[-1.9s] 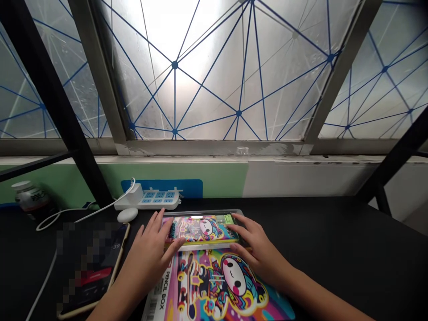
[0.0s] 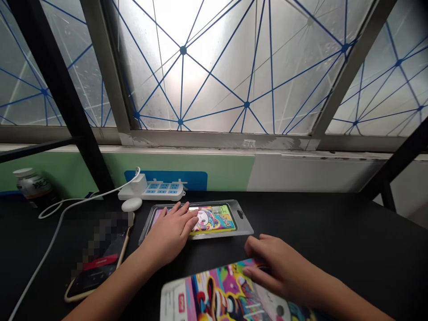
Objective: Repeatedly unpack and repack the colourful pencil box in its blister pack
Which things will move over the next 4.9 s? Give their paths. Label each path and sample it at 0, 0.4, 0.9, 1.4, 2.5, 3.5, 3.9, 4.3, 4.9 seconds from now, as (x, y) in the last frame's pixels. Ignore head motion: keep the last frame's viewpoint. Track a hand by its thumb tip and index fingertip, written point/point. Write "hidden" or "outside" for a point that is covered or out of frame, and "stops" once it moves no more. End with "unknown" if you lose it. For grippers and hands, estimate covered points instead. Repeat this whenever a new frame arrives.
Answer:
colourful cartoon pencil box: (193, 220) (190, 229) (197, 236) (199, 236) (208, 242) (222, 242) (225, 236) (227, 231) (231, 224)
printed cardboard backing card: (237, 301) (274, 243) (288, 249) (299, 241) (268, 251) (254, 243) (234, 241) (235, 241) (231, 238)
clear plastic blister tray: (197, 221) (191, 230) (197, 238) (198, 238) (206, 242) (224, 244) (226, 236) (228, 230) (230, 220)
left hand: (197, 218)/(199, 212) (203, 227)/(201, 223) (212, 242)/(207, 228) (211, 241)/(207, 227) (221, 241)/(218, 232) (190, 207)/(197, 206) (204, 223)/(202, 209) (210, 234)/(207, 218) (209, 232)/(202, 220)
right hand: (243, 264)/(254, 262) (265, 221)/(273, 228) (261, 223)/(264, 229) (271, 218)/(273, 221) (252, 223)/(256, 229) (231, 231)/(231, 216) (206, 225)/(207, 209) (250, 229)/(248, 218) (252, 231)/(262, 224)

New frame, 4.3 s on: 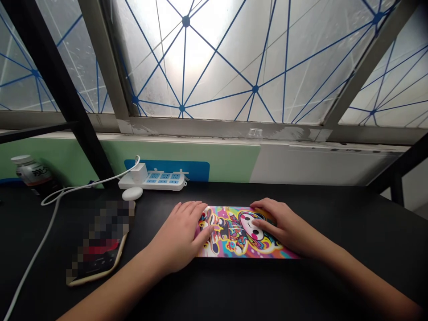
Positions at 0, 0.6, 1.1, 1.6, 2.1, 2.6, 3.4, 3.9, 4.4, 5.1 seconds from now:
colourful cartoon pencil box: (231, 223) (236, 216) (222, 228) (223, 223) (224, 218) hidden hidden hidden hidden (199, 213)
printed cardboard backing card: (237, 232) (234, 229) (224, 249) (226, 232) (225, 220) (217, 215) (217, 215) (221, 214) (223, 215) (263, 213)
clear plastic blister tray: (231, 221) (235, 211) (223, 230) (225, 225) (226, 219) hidden hidden hidden hidden (203, 215)
left hand: (213, 225)/(209, 209) (212, 223)/(205, 211) (221, 247)/(207, 224) (208, 239)/(212, 201) (204, 221)/(209, 197) (212, 238)/(209, 207) (215, 237)/(201, 200) (214, 237)/(203, 200) (211, 238)/(199, 195) (209, 236)/(198, 197)
right hand: (255, 220)/(251, 210) (257, 223)/(268, 216) (253, 252)/(237, 238) (250, 227)/(248, 201) (254, 224)/(252, 211) (242, 241)/(231, 217) (254, 234)/(240, 219) (210, 262)/(203, 215) (208, 250)/(195, 213) (260, 230)/(249, 212)

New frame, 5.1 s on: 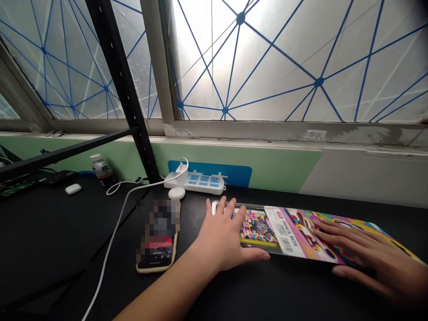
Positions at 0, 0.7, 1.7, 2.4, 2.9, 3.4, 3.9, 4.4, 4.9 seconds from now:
colourful cartoon pencil box: (253, 226) (257, 225) (256, 221) (256, 221) (259, 222) (273, 219) (293, 296) (304, 305) (294, 287)
printed cardboard backing card: (331, 237) (357, 240) (284, 277) stops
clear plastic blister tray: (255, 228) (261, 225) (263, 224) stops
left hand: (271, 257)/(247, 207) (269, 244)/(250, 212) (249, 225)/(248, 213) (258, 260)/(249, 211) (259, 255)/(251, 209) (249, 226)/(251, 211) (242, 316)/(239, 262) (243, 320)/(224, 233) (241, 286)/(229, 260)
right hand: (330, 259)/(315, 234) (328, 248)/(303, 225) (233, 312)/(226, 263) (282, 227)/(277, 211) (281, 230)/(281, 213) (316, 236)/(310, 217) outside/(351, 320) (359, 266)/(357, 281) outside/(341, 275)

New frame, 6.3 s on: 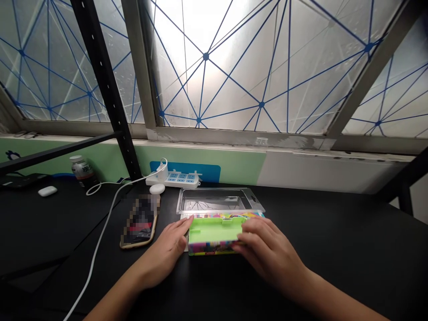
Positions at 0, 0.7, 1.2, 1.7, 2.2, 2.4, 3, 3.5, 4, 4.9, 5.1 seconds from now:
colourful cartoon pencil box: (226, 235) (233, 237) (228, 204) (217, 199) (216, 199) (211, 199) (211, 198) (208, 205) (210, 206) (223, 217) (226, 217)
printed cardboard backing card: (226, 226) (226, 226) (226, 226) (226, 226) (231, 230) (234, 243) (242, 256) (278, 217) (289, 218) (285, 225) (284, 225)
clear plastic blister tray: (219, 200) (219, 200) (219, 200) (219, 200) (220, 200) (214, 200) (213, 199) (210, 205) (212, 208) (224, 218) (227, 218)
left hand: (190, 237)/(194, 217) (184, 230)/(189, 213) (195, 207)/(187, 185) (203, 206)/(195, 192) (226, 201)/(217, 191) (221, 203)/(213, 191) (220, 201)/(212, 190) (217, 203)/(213, 200) (219, 205)/(217, 197) (238, 217)/(233, 203) (226, 196)/(225, 191)
right hand: (237, 249)/(235, 243) (275, 247)/(265, 220) (260, 222)/(260, 193) (244, 206)/(240, 197) (229, 270)/(216, 225) (231, 270)/(221, 239) (233, 230)/(242, 229) (266, 200)/(275, 208) (259, 202)/(263, 203) (252, 206)/(257, 207) (252, 207)/(257, 209)

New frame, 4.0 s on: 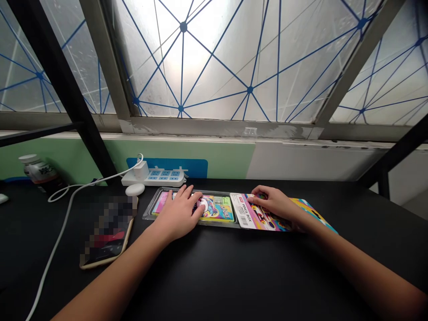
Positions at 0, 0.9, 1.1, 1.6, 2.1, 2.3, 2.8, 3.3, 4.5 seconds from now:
colourful cartoon pencil box: (194, 207) (208, 220) (210, 220) (227, 223) hidden hidden hidden (219, 205) (219, 211)
printed cardboard backing card: (280, 214) (276, 222) (275, 223) (285, 225) (234, 223) (233, 221) (231, 222) (219, 216) (222, 221)
clear plastic blister tray: (196, 209) (209, 220) (212, 222) (229, 224) hidden hidden hidden (219, 207) (221, 214)
left hand: (204, 205)/(202, 195) (225, 218)/(220, 201) (211, 196)/(210, 188) (199, 186)/(203, 186) (200, 188)/(203, 185) (204, 200)/(201, 187) (192, 211)/(191, 191) (187, 219)/(199, 208) (189, 222)/(198, 192)
right hand: (248, 198)/(252, 198) (241, 203)/(246, 204) (241, 204)/(246, 206) (259, 213)/(253, 202) (197, 212)/(199, 204) (221, 210)/(222, 200) (251, 212)/(255, 201) (254, 215)/(254, 218) (251, 228)/(247, 197)

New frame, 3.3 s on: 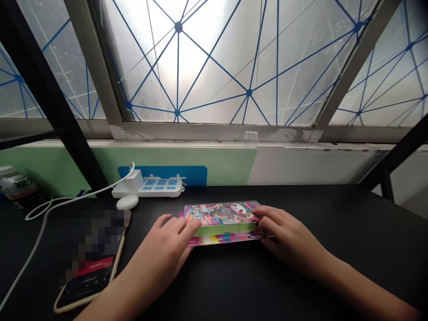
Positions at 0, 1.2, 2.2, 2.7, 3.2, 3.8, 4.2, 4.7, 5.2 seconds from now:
colourful cartoon pencil box: (223, 220) (223, 227) (212, 240) hidden hidden (195, 229) (209, 229) (199, 224) (204, 212)
printed cardboard backing card: (224, 235) (227, 239) (213, 223) (217, 227) (218, 226) (255, 226) (278, 226) (302, 226) (233, 281)
clear plastic blister tray: (223, 222) (225, 229) (215, 241) hidden hidden (195, 230) (211, 229) (202, 224) (207, 212)
left hand: (187, 239)/(200, 226) (190, 242)/(199, 206) (190, 241)/(195, 233) (207, 254)/(197, 210) (204, 250)/(193, 208) (202, 249)/(190, 209) (217, 257)/(210, 214) (202, 235)/(201, 214) (201, 219)/(205, 208)
right hand: (263, 230)/(263, 234) (260, 246)/(253, 207) (261, 246)/(248, 231) (247, 261)/(232, 227) (196, 280)/(191, 226) (248, 267)/(233, 224) (246, 244)/(233, 222) (284, 232)/(255, 219) outside/(173, 283)

